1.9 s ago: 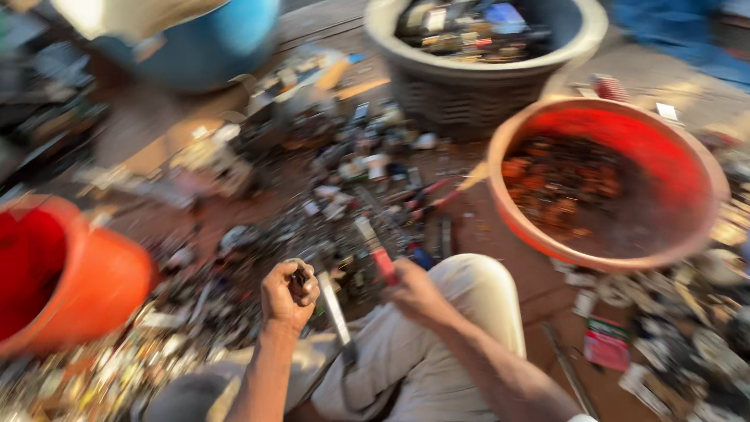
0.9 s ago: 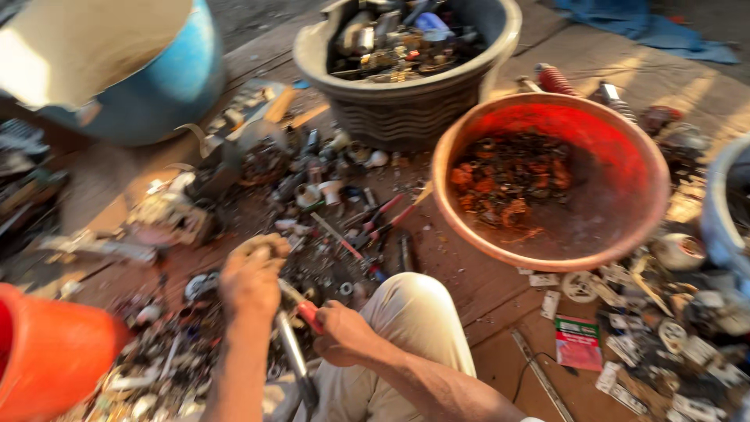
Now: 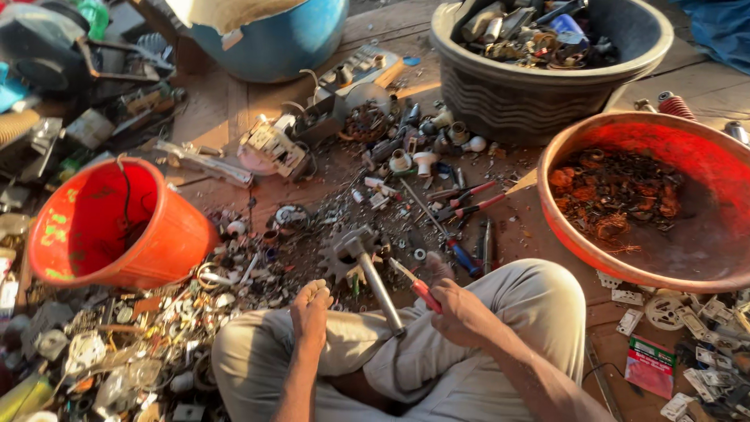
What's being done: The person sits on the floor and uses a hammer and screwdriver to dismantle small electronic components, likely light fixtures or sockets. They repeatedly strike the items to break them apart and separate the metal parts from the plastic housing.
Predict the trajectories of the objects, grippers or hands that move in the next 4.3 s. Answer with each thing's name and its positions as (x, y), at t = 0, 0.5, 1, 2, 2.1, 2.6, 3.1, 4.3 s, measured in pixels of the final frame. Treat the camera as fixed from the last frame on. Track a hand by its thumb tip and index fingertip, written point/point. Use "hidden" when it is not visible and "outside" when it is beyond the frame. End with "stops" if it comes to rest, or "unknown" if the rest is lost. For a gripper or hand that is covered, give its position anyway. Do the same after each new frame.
metal hammer: (374, 279) (374, 279) (374, 279) (374, 279) (374, 279) (375, 268) (370, 261) (370, 262)
red-handled pliers: (421, 288) (424, 296) (433, 279) (449, 235) (448, 241) (461, 258) stops
small dark metal component: hidden hidden hidden (425, 255) (420, 252) (378, 252) (338, 253) (336, 252)
left hand: (325, 288)/(324, 280) (345, 286)/(347, 275) (342, 288)/(344, 280) (419, 261)/(418, 260) (412, 248)/(413, 245) (337, 258)/(336, 257) (339, 255)/(335, 250) (332, 262)/(334, 246)
right hand: (436, 320)/(437, 306) (438, 325)/(443, 311) (442, 307)/(446, 297) (436, 251)/(451, 251) (438, 255)/(453, 251) (378, 275)/(389, 270) (377, 271)/(381, 279) (374, 271)/(377, 278)

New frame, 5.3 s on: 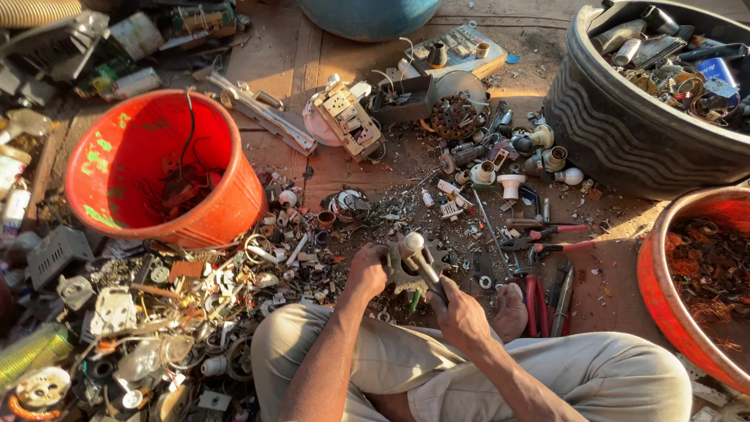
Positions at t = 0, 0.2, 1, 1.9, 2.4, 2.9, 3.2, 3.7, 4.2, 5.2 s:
metal hammer: (427, 271) (428, 270) (427, 265) (423, 270) (429, 266) (434, 265) (414, 270) (413, 270) (413, 265) (412, 264)

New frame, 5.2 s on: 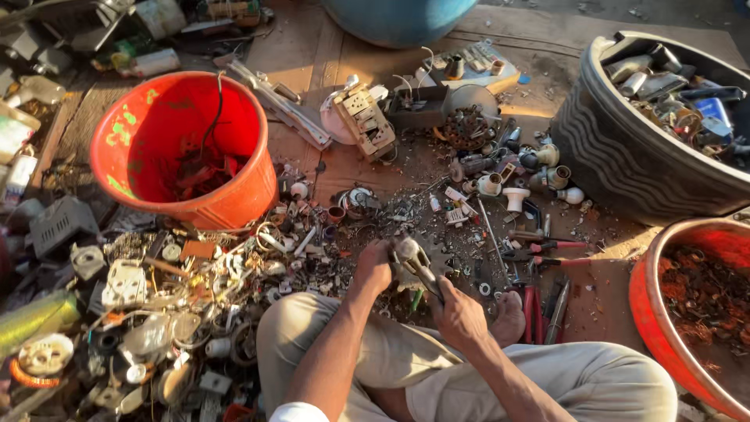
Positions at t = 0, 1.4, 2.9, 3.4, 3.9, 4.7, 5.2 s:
metal hammer: (423, 274) (459, 296) stops
small dark metal component: (390, 254) (441, 293) (399, 292) hidden hidden hidden hidden
small white socket piece: (468, 210) (468, 210) (468, 210) (468, 210) (468, 210) (449, 230) (403, 254)
left hand: (392, 270)/(392, 258) (442, 301)/(441, 289) (385, 276)/(391, 270) (380, 242)/(388, 242) (400, 247)/(396, 242) (421, 249)/(425, 234) (394, 260)/(393, 248)
right hand: (429, 302)/(441, 282) (443, 293)/(436, 296) (492, 287)/(485, 287) (470, 303)/(470, 296) (506, 219)/(510, 219) (460, 243)/(463, 235) (455, 303)/(464, 291)

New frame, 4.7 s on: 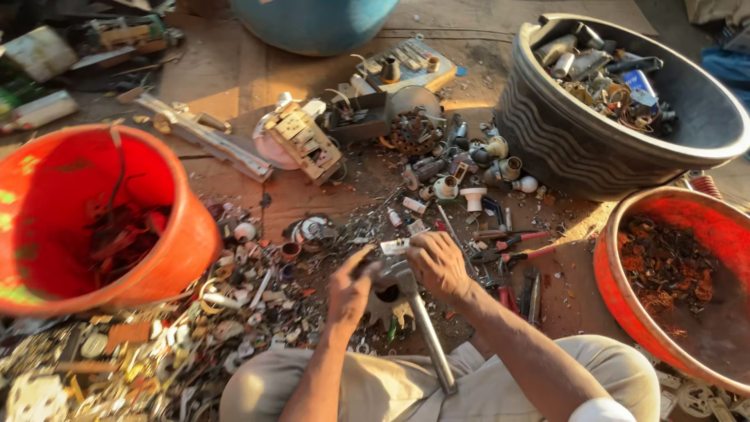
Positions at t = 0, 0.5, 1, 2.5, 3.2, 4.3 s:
metal hammer: (422, 316) (414, 307) (410, 302) (392, 293) (385, 294) (389, 285)
small white socket piece: (395, 246) (355, 271) (357, 275) (353, 280) (349, 279) (347, 288)
left hand: (370, 270)/(372, 251) (346, 282)/(343, 268) (346, 283)/(345, 276) (347, 286)/(344, 279) (343, 285)/(343, 275) (350, 288)/(350, 282)
right hand: (409, 257)/(410, 249) (415, 318)/(423, 302) (407, 304)/(407, 315) (394, 320)/(404, 306) (389, 318)/(401, 311) (393, 310)/(399, 310)

